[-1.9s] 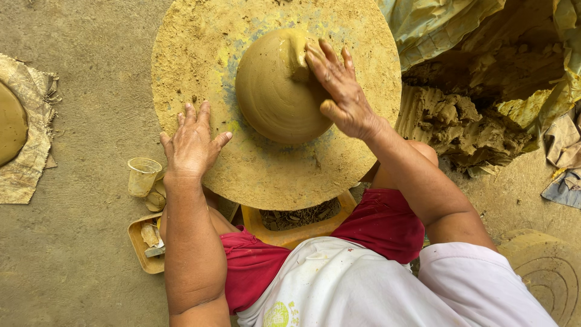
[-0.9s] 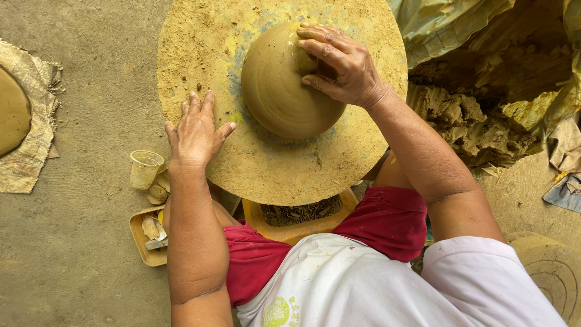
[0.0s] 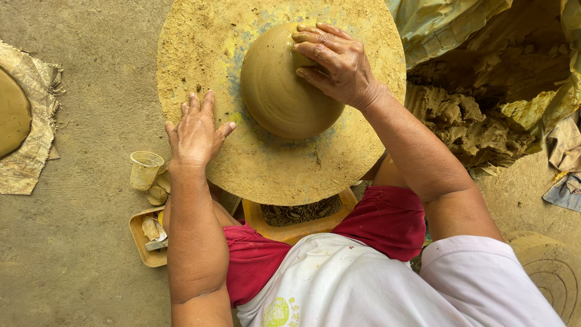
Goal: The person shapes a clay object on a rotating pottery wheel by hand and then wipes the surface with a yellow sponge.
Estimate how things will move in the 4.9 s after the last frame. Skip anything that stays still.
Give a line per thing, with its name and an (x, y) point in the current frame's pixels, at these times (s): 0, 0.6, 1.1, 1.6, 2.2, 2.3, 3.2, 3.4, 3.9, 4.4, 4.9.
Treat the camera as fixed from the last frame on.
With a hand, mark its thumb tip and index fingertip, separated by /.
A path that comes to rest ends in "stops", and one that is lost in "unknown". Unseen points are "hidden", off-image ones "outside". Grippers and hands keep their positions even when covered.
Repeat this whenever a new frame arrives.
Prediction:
left hand: (234, 125)/(207, 91) (233, 125)/(207, 91) (232, 124)/(207, 88) (231, 128)/(192, 95) (224, 119)/(195, 85) (224, 119)/(195, 85) (224, 118)/(195, 86) (224, 118)/(195, 85) (226, 117)/(196, 81) (223, 115)/(192, 82) (229, 115)/(196, 80)
right hand: (297, 67)/(298, 48) (304, 55)/(296, 51) (315, 65)/(303, 53) (317, 75)/(302, 53) (314, 85)/(300, 64) (317, 89)/(303, 63) (317, 85)/(319, 62) (333, 86)/(335, 64) (310, 91)/(323, 69) (327, 117)/(337, 89) (332, 119)/(355, 91)

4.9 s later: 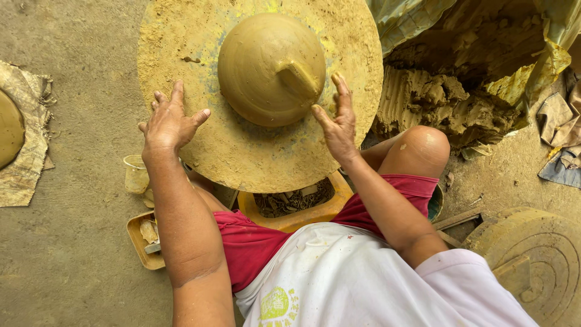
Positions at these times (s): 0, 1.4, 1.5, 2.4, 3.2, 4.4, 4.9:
round pottery wheel: (260, 72) (265, 78) (266, 77) (262, 72) (258, 76) (271, 87) (268, 85)
clay dome with handle: (271, 70) (271, 77) (270, 75) (271, 71) (268, 73) (276, 82) (275, 81)
left hand: (210, 113)/(176, 81) (209, 114)/(175, 78) (209, 114)/(176, 78) (216, 115)/(182, 78) (214, 113)/(182, 76) (221, 117)/(193, 84) (221, 117)/(193, 83)
right hand: (314, 109)/(333, 80) (283, 113)/(320, 52) (274, 99)/(316, 32) (275, 123)/(288, 67) (278, 131)/(288, 86) (275, 110)/(281, 86) (275, 83)/(280, 79)

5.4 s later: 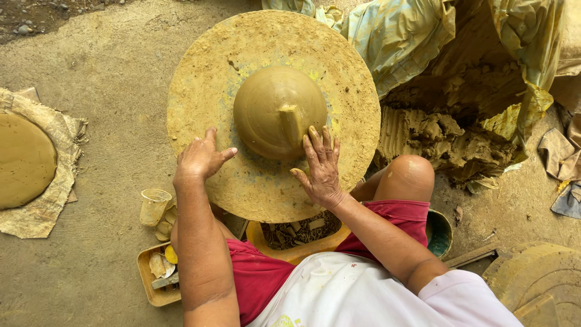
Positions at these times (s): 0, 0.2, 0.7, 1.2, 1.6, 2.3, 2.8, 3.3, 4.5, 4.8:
left hand: (237, 152)/(212, 128) (240, 157)/(213, 131) (229, 154)/(213, 143) (230, 152)/(213, 139) (225, 148)/(201, 127) (225, 150)/(197, 123) (231, 156)/(209, 132) (219, 145)/(190, 123) stops
right hand: (291, 168)/(305, 135) (286, 155)/(304, 127) (305, 131)/(314, 119) (325, 115)/(330, 109) (294, 126)/(299, 99) (300, 100)/(295, 84) (294, 89)/(292, 87) (298, 106)/(299, 92) (283, 115)/(293, 89) (279, 98)/(288, 64)

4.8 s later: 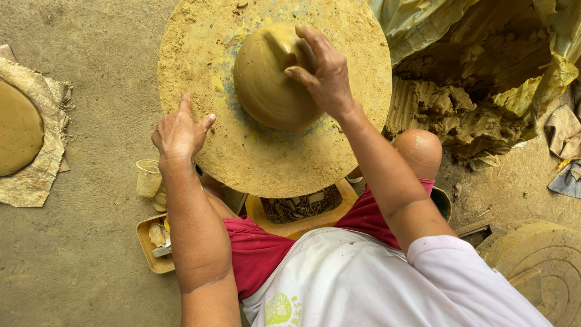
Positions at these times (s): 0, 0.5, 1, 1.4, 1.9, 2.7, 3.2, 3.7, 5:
clay dome with handle: (283, 76) (282, 76) (283, 78) (285, 79) (284, 77) (283, 76) (282, 79) (283, 80) (314, 69)
left hand: (215, 119)/(186, 93) (215, 120)/(187, 99) (215, 119)/(184, 97) (213, 119)/(180, 95) (213, 118)/(180, 91) (211, 118)/(179, 94) (211, 120)/(179, 95) (211, 118)/(179, 94) (86, 182)/(91, 188)
right hand: (284, 69)/(297, 29) (305, 51)/(280, 40) (295, 10)/(266, 38) (292, 16)/(264, 31) (322, 42)/(286, 38) (322, 25)/(279, 35) (306, 16)/(271, 41) (308, 44)/(283, 29) (349, 68)/(357, 46)

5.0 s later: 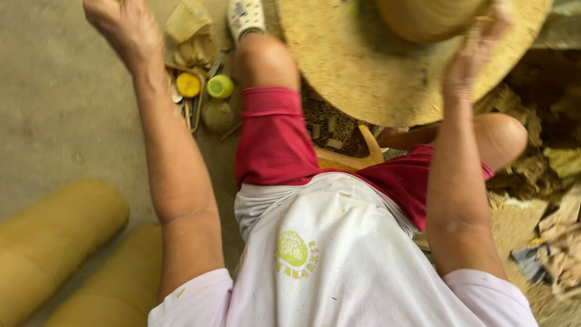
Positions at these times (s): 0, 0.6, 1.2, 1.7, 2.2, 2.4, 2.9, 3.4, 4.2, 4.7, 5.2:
round pottery wheel: (413, 32) (413, 32) (413, 32) (413, 32) (411, 4) (413, 5) (382, 14) (368, 8) (376, 6) outside outside
clay dome with handle: (431, 14) (431, 14) (431, 14) (431, 14) (425, 2) (429, 4) (397, 14) (386, 5) (401, 3) outside outside
yellow plastic cup: (220, 86) (220, 86) (198, 84) (468, 115) outside outside outside outside (557, 41) (552, 60) outside
left hand: outside (223, 132)/(206, 113) (206, 98)/(193, 82) (484, 154)/(510, 69) (373, 155)/(381, 105) (374, 143)/(379, 89) outside outside outside outside (322, 35)/outside
right hand: (479, 22)/(502, 2) (497, 39)/(532, 12) (495, 35)/outside (437, 130)/(521, 76) outside outside outside outside (544, 45)/outside outside outside

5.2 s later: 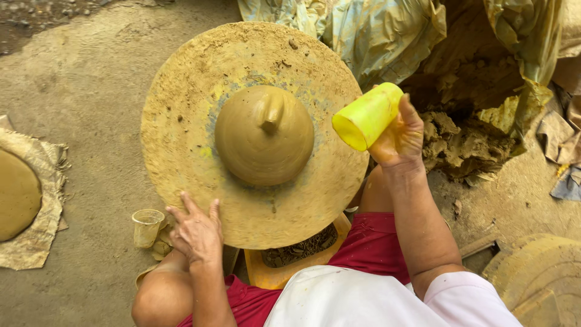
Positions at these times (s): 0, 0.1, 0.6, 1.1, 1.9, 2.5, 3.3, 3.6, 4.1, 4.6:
round pottery wheel: (255, 135) (261, 136) (264, 126) (268, 122) (263, 117) (257, 116) stops
clay dome with handle: (264, 135) (269, 137) (268, 129) (270, 123) (268, 127) (264, 128) (259, 138) stops
yellow plastic cup: (368, 116) (367, 123) (352, 153) (351, 175) (359, 170) (350, 161) (319, 146) (316, 143) (313, 142) (312, 142)
left hand: (215, 202)/(179, 192) (232, 213)/(197, 203) (253, 211)/(236, 197) (189, 145)/(160, 138) (273, 192)/(239, 187) (207, 159)/(175, 150) (226, 174)/(198, 170) stops
right hand: (404, 100)/(377, 89) (385, 113)/(374, 90) (347, 170)/(375, 122) (340, 197)/(368, 158) (391, 173)/(372, 160) (349, 174)/(366, 137) (317, 164)/(323, 130) (314, 162)/(320, 129) (313, 161)/(318, 129) (308, 161)/(317, 127)

